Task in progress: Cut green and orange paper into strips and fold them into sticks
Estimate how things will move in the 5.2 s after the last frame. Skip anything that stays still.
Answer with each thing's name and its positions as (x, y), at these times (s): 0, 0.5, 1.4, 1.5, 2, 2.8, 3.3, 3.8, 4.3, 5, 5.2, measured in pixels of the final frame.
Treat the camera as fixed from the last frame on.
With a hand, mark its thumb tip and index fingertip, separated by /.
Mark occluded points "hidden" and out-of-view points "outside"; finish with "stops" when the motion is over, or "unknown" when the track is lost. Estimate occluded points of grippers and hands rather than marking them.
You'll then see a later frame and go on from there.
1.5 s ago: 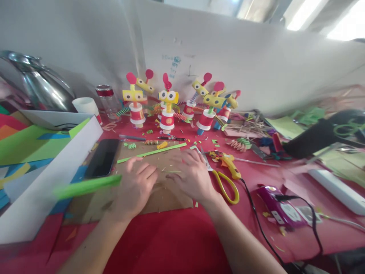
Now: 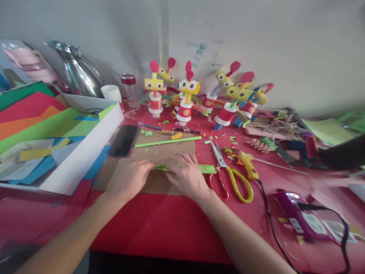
folded green paper strip: (168, 168) (165, 168) (167, 170) (168, 170) (168, 170) (158, 168) (141, 170) (142, 169) (143, 170) (177, 152) (182, 149)
left hand: (148, 168)/(155, 168) (146, 175)/(154, 170) (146, 175)/(159, 172) (146, 175)/(158, 172) (144, 174)/(153, 171) (123, 177)/(139, 173) (170, 166)/(181, 166) (172, 167)/(182, 168) (171, 163)/(173, 165) (161, 157)/(159, 166) (151, 155)/(148, 162)
right hand: (168, 171)/(167, 169) (176, 169)/(175, 173) (185, 172)/(180, 171) (190, 172)/(184, 171) (191, 171)/(186, 169) (187, 167)/(181, 168) (188, 167)/(184, 168) (197, 159)/(193, 158) (190, 159)/(189, 161) (201, 142)/(204, 143) (213, 138)/(216, 141)

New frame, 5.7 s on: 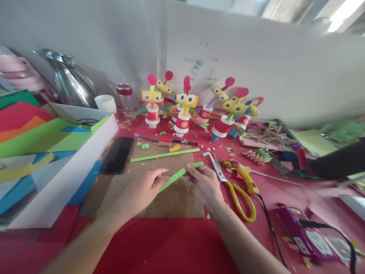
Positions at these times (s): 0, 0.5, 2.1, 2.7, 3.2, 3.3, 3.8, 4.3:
folded green paper strip: (167, 183) (162, 178) (153, 181) (150, 183) (152, 181) (151, 183) (149, 183) (148, 184)
yellow hot glue gun: (245, 174) (245, 174) (245, 174) (243, 171) (226, 168) (222, 167) (198, 172) (197, 168)
left hand: (169, 177)/(169, 173) (152, 172)/(157, 166) (166, 173)/(169, 170) (167, 174)/(167, 174) (165, 175)/(166, 176) stops

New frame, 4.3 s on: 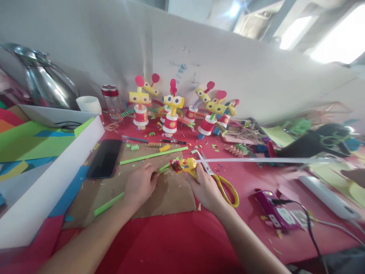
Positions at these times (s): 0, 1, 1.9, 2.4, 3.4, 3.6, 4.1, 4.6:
folded green paper strip: (140, 185) (144, 182) (140, 184) (139, 177) (130, 184) (138, 178) (150, 182) (152, 184)
yellow hot glue gun: (187, 165) hidden (185, 163) (229, 163) (236, 164) stops
left hand: (156, 173)/(156, 176) (157, 173)/(157, 175) (155, 175)/(157, 176) (150, 167)/(153, 170) (151, 170)/(152, 174) (155, 173)/(157, 174) (158, 174)/(158, 181) (163, 175)/(160, 184)

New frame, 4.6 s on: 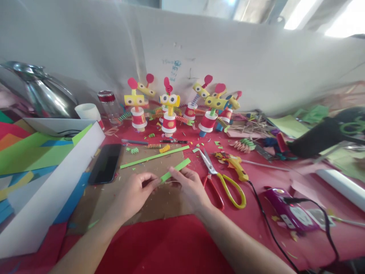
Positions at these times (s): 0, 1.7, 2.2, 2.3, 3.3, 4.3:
folded green paper strip: (149, 187) (150, 175) (148, 177) (148, 179) (154, 173) (152, 174)
yellow hot glue gun: (236, 164) (225, 152) (185, 165) (189, 163) (179, 167) (178, 167)
left hand: (161, 178)/(159, 187) (147, 179)/(150, 176) (148, 180)/(151, 175) (148, 181)/(151, 174) (146, 178)/(150, 176) (145, 177)/(151, 178)
right hand: (174, 164)/(174, 171) (221, 159)/(218, 159) (182, 174)/(186, 166) (183, 172)/(187, 165) (179, 176)/(183, 173) (176, 174)/(182, 170)

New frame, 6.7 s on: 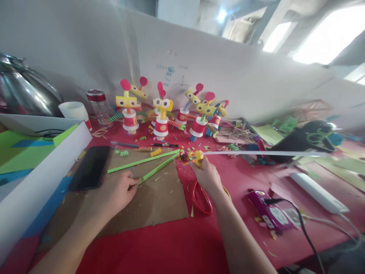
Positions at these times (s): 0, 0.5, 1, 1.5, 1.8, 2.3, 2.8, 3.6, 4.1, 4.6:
folded green paper strip: (145, 177) (148, 165) (173, 167) (172, 167) (166, 159) (179, 170) (162, 174) (162, 172) (174, 164) (156, 159)
yellow hot glue gun: (196, 158) (229, 163) (228, 168) stops
left hand: (135, 182)/(140, 184) (135, 176)/(140, 175) (151, 181)/(154, 185) (142, 178)/(145, 182) (126, 169)/(132, 168) (147, 181)/(152, 174) (146, 185)/(141, 195) (151, 186)/(149, 190) (137, 180)/(134, 189) (118, 168)/(116, 174)
right hand: (193, 161)/(196, 160) (222, 156)/(224, 155) (152, 176)/(154, 181) (189, 156)/(192, 160) (221, 148)/(221, 154) (160, 171)/(158, 177) (168, 167)/(171, 174) (154, 175)/(153, 185) (177, 162)/(181, 163) (197, 154)/(201, 151)

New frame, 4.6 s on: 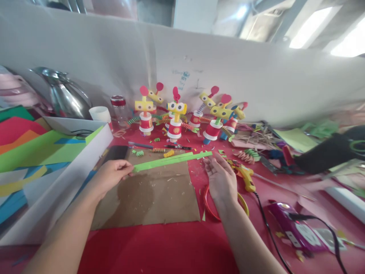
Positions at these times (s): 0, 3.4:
folded green paper strip: (170, 161) (159, 164)
blue paper sheet: (13, 204) (16, 177)
left hand: (135, 167)/(133, 172) outside
right hand: (211, 158)/(215, 156) (169, 189)/(160, 188)

